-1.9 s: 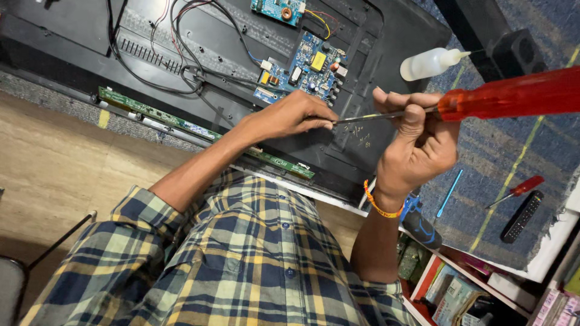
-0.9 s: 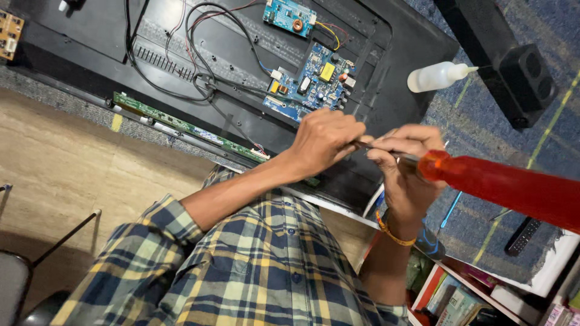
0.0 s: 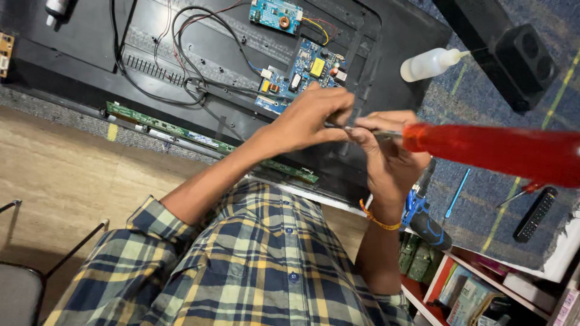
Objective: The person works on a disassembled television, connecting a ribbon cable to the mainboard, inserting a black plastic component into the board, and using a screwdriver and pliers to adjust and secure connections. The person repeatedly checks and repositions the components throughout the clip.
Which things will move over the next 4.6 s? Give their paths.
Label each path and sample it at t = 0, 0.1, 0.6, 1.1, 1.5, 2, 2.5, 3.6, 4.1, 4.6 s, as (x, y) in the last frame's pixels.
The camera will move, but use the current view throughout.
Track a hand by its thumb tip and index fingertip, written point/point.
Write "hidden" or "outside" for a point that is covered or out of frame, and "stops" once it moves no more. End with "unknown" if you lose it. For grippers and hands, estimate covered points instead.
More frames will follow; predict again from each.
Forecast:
large red-handled screwdriver: (415, 138) (413, 129) (515, 122) (464, 127) (424, 132) stops
blue TV mainboard: (305, 75) (305, 75) (305, 75) (305, 75) (305, 75) (305, 75) (305, 75) (300, 93) (300, 88) (301, 89)
black plastic port bracket: hidden hidden (348, 111) (348, 111) (348, 111) (349, 115) (341, 104) (331, 102) stops
left hand: (350, 142)/(341, 115) (349, 141)/(342, 110) (321, 133)/(315, 120) (301, 95)/(296, 86) (222, 16)/(210, 4) (326, 113)/(337, 86) (335, 64)/(328, 48) (336, 50)/(330, 48) (336, 13)/(333, 21) (300, 45)/(300, 34)
right hand: (356, 125)/(368, 115) (362, 126)/(378, 108) (444, 136)/(458, 126) (436, 154)/(441, 150) (414, 148)/(419, 147) (339, 132)/(358, 123) (331, 130)/(343, 118) (330, 136)/(334, 119) stops

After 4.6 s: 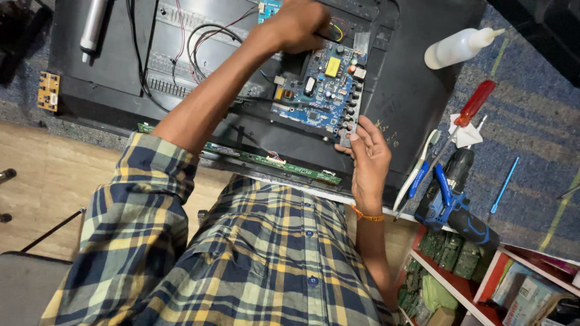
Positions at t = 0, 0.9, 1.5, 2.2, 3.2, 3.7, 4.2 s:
left hand: (316, 45)/(316, 33) (329, 41)/(324, 35) (356, 56)/(345, 48) (357, 55)/(346, 52) (360, 54)/(347, 54) (357, 56)/(347, 54) (353, 54)/(346, 50)
right hand: (353, 134)/(358, 117) (350, 137)/(361, 118) (345, 140)/(360, 120) (337, 141)/(349, 121) (349, 134)/(359, 109) (338, 134)/(352, 109) (340, 128)/(348, 108)

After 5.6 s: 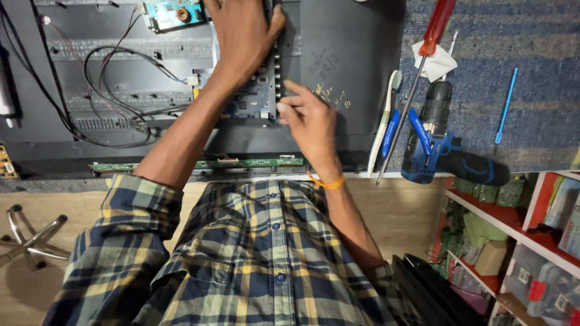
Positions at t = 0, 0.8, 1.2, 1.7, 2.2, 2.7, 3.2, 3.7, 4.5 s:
large red-handled screwdriver: (426, 52) (426, 52) (426, 52) (426, 52) (425, 46) outside outside outside outside
blue TV mainboard: hidden hidden (246, 85) (241, 73) (241, 73) (253, 62) (264, 60) stops
black plastic port bracket: (275, 72) (273, 74) (267, 72) (255, 58) stops
right hand: (282, 105)/(286, 83) (272, 109)/(277, 115) (271, 107)/(278, 119) (308, 97)/(308, 98) (421, 66)/(441, 55) (525, 21)/outside outside outside outside

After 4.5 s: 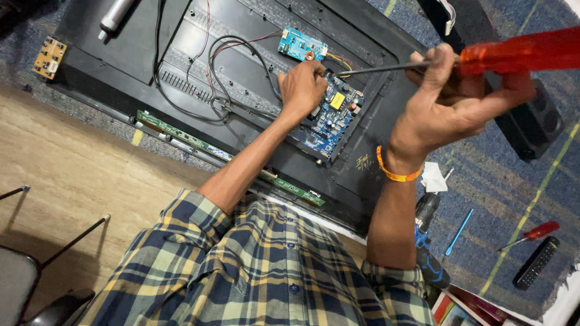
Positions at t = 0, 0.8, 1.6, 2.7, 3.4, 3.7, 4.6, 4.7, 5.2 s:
large red-handled screwdriver: (469, 61) (450, 34) (477, 91) (468, 81) (519, 51) (505, 36) (478, 18) stops
right hand: (450, 54)/(529, 62) (415, 33)/(431, 31) (451, 81)/(448, 71) (435, 56)/(477, 28) (566, 45)/(555, 29) (542, 22)/outside outside outside outside

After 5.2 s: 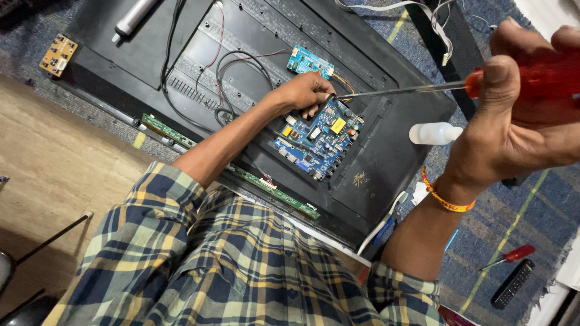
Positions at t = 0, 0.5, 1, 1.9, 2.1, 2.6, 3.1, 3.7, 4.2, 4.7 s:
large red-handled screwdriver: (475, 84) (453, 112) (468, 111) (455, 113) (448, 117) (472, 110) (477, 132) (457, 133) (415, 119) (549, 311)
blue TV mainboard: (321, 139) (321, 138) (320, 138) (319, 139) (320, 139) (318, 140) (313, 142) (311, 139) (318, 127) (303, 138)
left hand: (328, 97)/(332, 104) (327, 99)/(332, 105) (328, 98)/(332, 105) (328, 99)/(333, 105) (328, 98)/(333, 104) (327, 98)/(333, 104) (324, 102)/(329, 109) (318, 100)/(327, 104) (324, 88)/(334, 88) (316, 95)/(316, 99)
right hand: (493, 55)/(550, 41) (470, 97)/(533, 82) (484, 99)/(547, 84) (506, 104)/(533, 88) (515, 113)/(521, 107) (561, 152)/(537, 130) outside/(575, 146) outside/(571, 153) (441, 140)/(441, 123) (550, 324)/outside

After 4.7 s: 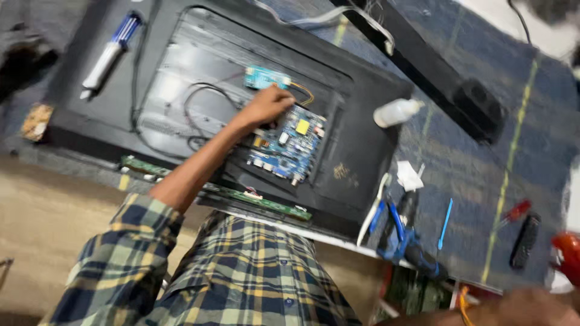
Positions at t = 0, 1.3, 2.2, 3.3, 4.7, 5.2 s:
large red-handled screwdriver: (566, 249) (422, 187) stops
blue TV mainboard: (288, 145) (307, 154) (297, 150) (297, 141) stops
blue-handled cutting pliers: (387, 216) (387, 215) (388, 139) (296, 90) (307, 80) (302, 78)
left hand: (290, 102)/(292, 106) (292, 123)/(299, 119) (265, 119)/(265, 115) (270, 117)/(266, 113) (270, 117)/(276, 116) (272, 119)/(268, 115)
right hand: (570, 261)/outside (370, 222)/(383, 212) (398, 170)/(390, 159) (314, 126)/(309, 123) (317, 115)/(315, 104) (314, 124)/(306, 123)

